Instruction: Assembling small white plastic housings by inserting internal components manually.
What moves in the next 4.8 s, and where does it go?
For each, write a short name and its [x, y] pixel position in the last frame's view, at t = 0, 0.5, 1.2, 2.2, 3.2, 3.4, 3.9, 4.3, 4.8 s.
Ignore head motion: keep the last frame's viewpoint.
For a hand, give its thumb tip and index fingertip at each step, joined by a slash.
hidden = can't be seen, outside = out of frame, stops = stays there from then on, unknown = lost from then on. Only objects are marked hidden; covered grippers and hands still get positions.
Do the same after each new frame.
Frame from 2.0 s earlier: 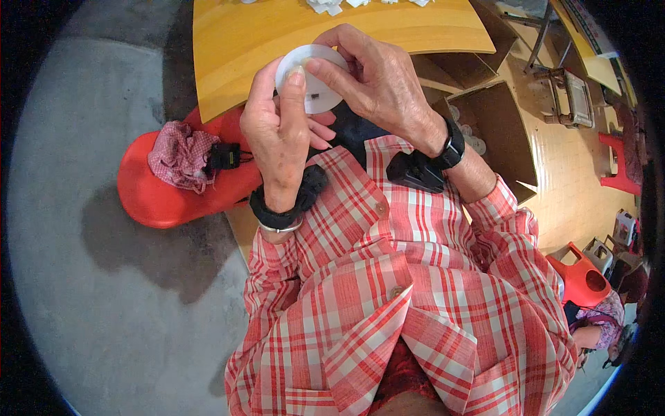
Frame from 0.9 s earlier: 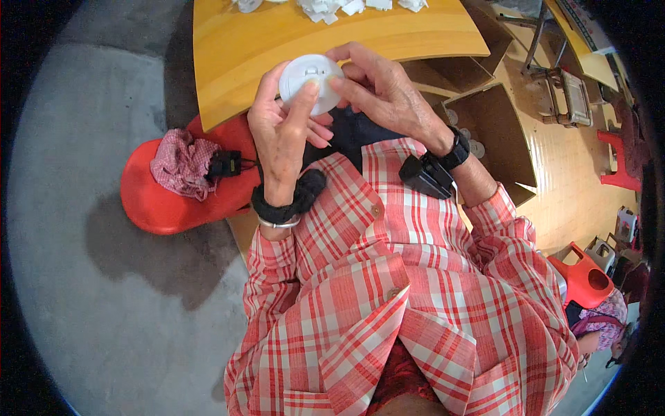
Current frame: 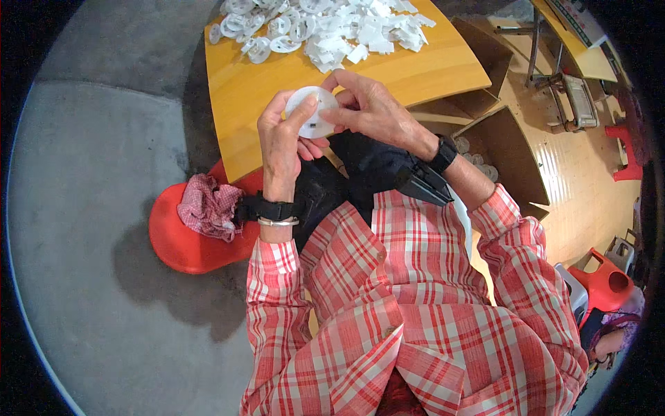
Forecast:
round white plastic housing: [313, 112] [523, 136] hidden hidden hidden hidden hidden hidden hidden
round white plastic housing: [248, 46] [248, 46] [235, 70] [307, 93] [304, 95] stops
white rectangular battery cover: hidden hidden hidden hidden [335, 48] [328, 57] [317, 82] [316, 86] [320, 89]
left hand: [313, 95]/[313, 98] [250, 68]/[236, 61] [236, 79]/[230, 75] [301, 110]/[301, 107] [295, 113]/[296, 107] [295, 112]/[294, 105] [306, 115]/[292, 100] [310, 117]/[291, 98] [314, 116]/[294, 95]
right hand: [326, 117]/[327, 101] [523, 143]/[520, 144] [517, 179]/[517, 180] [346, 50]/[375, 48] [348, 52]/[357, 51] [343, 58]/[351, 58] [330, 80]/[334, 77] [331, 87]/[328, 80] [338, 80]/[332, 76]

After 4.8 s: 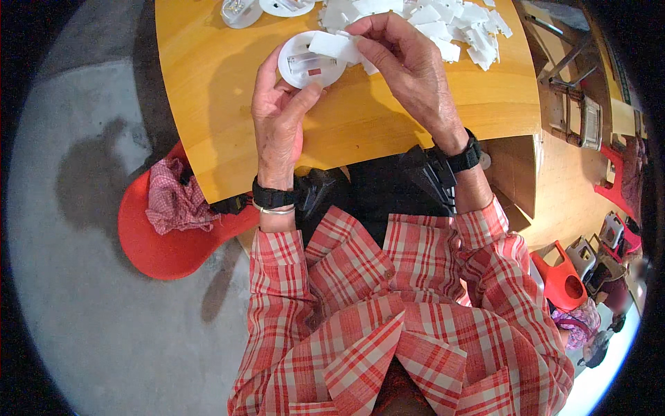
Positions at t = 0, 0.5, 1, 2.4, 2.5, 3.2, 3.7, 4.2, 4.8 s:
round white plastic housing: [312, 61] [305, 68] [306, 78] [322, 68] [323, 68] [321, 69] [311, 75] [320, 72] [324, 71]
white rectangular battery cover: [332, 47] [334, 61] [313, 66] [320, 67] [321, 68] [321, 69] [310, 76] [317, 71] [321, 69]
left hand: [317, 84]/[288, 45] [288, 76]/[284, 70] [320, 85]/[298, 50] [333, 93]/[300, 51] [333, 92]/[300, 51] [333, 91]/[302, 51] [311, 76]/[298, 57] [316, 76]/[304, 54] [318, 75]/[315, 52]
right hand: [362, 42]/[353, 32] [363, 58]/[352, 46] [343, 61]/[332, 52] [348, 61]/[344, 54] [349, 60]/[346, 54] [344, 66]/[341, 59] [338, 74]/[337, 55] [324, 64]/[339, 55] [326, 59]/[338, 60]

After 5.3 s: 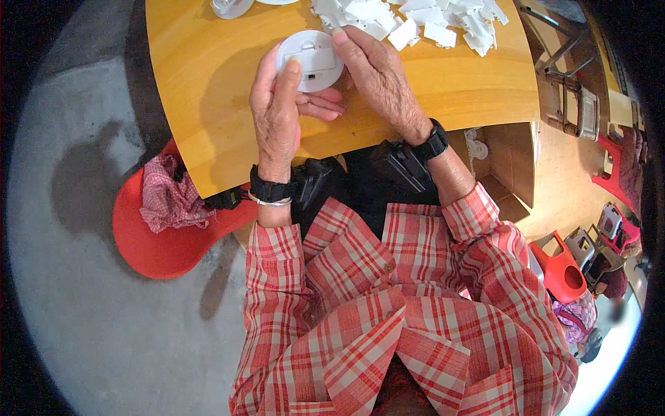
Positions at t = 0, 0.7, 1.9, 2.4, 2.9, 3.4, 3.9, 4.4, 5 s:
round white plastic housing: [310, 61] [316, 60] [320, 58] [321, 59] [294, 66] [262, 101] [288, 92] [298, 92] [301, 93]
white rectangular battery cover: [311, 60] [315, 61] [320, 60] [321, 61] [292, 69] [262, 104] [284, 95] [294, 92] [298, 93]
left hand: [297, 60]/[302, 44] [324, 75]/[306, 39] [329, 81]/[308, 40] [329, 80]/[308, 42] [306, 94]/[269, 46] [269, 129]/[228, 75] [296, 121]/[250, 68] [296, 97]/[276, 71] [294, 93]/[285, 75]
right hand: [337, 40]/[329, 39] [338, 45]/[339, 32] [338, 40]/[341, 35] [339, 38]/[341, 36] [314, 46]/[317, 36] [285, 76]/[277, 62] [304, 77]/[301, 50] [322, 55]/[314, 64] [301, 70]/[308, 68]

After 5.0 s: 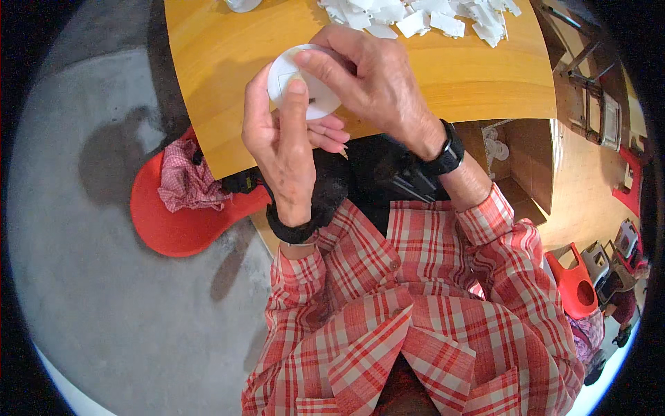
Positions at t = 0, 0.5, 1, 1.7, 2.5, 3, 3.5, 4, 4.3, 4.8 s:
round white plastic housing: [306, 82] [305, 83] [302, 91] [334, 81] hidden hidden hidden hidden hidden hidden
round white plastic housing: hidden outside outside outside [259, 14] [291, 49] [321, 62] [319, 59] [322, 59] [313, 60]
white rectangular battery cover: [302, 82] [305, 83] [302, 91] [334, 80] hidden hidden hidden hidden hidden hidden
white rectangular battery cover: [412, 23] [412, 23] [412, 23] [412, 23] [412, 23] [412, 23] [412, 23] [414, 26] [421, 32] [355, 48]
left hand: [297, 82]/[292, 66] [297, 65]/[298, 69] [295, 75]/[292, 78] [254, 52]/[263, 55] [249, 28]/[244, 25] [283, 69]/[279, 53] [313, 77]/[305, 56] stops
right hand: [303, 61]/[314, 59] [331, 62]/[318, 66] [316, 78]/[321, 78] [361, 73]/[357, 71] [488, 153]/[482, 158] [545, 148]/[542, 148] [441, 49]/[443, 34] [420, 44]/[418, 25] [425, 36]/[423, 24] [377, 54]/[361, 39]

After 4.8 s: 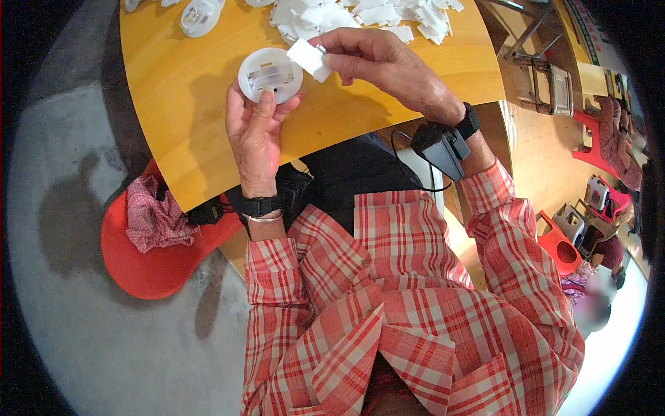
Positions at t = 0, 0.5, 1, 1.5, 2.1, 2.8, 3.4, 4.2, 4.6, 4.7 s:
white rectangular battery cover: [310, 59] [299, 76] [323, 56] [271, 72] [271, 71] [272, 80] [273, 81] [272, 82] [277, 81] [279, 80]
right hand: [329, 63]/[312, 51] [317, 83]/[305, 59] [347, 59]/[339, 47] [297, 56]/[293, 49] [300, 56]/[293, 48] [298, 78]/[293, 53] [286, 73]/[290, 56] [286, 72]/[290, 64] [290, 84]/[291, 64] [292, 80]/[290, 64]

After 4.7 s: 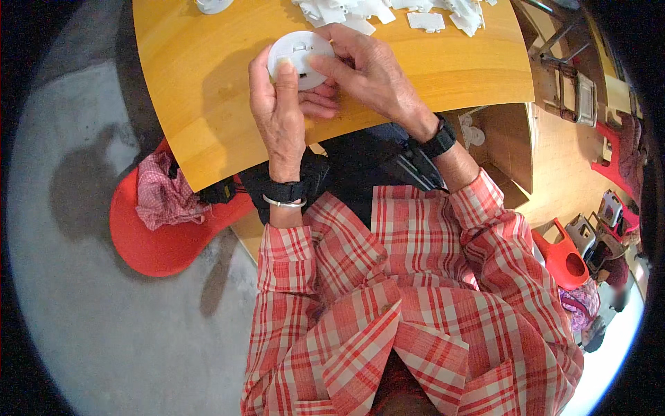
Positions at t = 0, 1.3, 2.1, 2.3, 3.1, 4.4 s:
round white plastic housing: [301, 60] [295, 64] [511, 135] [474, 150] hidden hidden
round white plastic housing: [213, 4] [213, 4] [213, 4] [233, 22] [293, 83] [294, 86]
white rectangular battery cover: [301, 61] [295, 65] [511, 135] [474, 150] hidden hidden
left hand: [281, 62]/[285, 46] [285, 63]/[281, 52] [250, 39]/[213, 20] [248, 30]/[220, 6] [250, 92]/[281, 64] [254, 95]/[290, 68]
right hand: [315, 62]/[314, 45] [302, 68]/[312, 51] [510, 140]/[506, 144] [475, 150]/[473, 154] [517, 132]/[516, 132] [334, 49]/[336, 14]

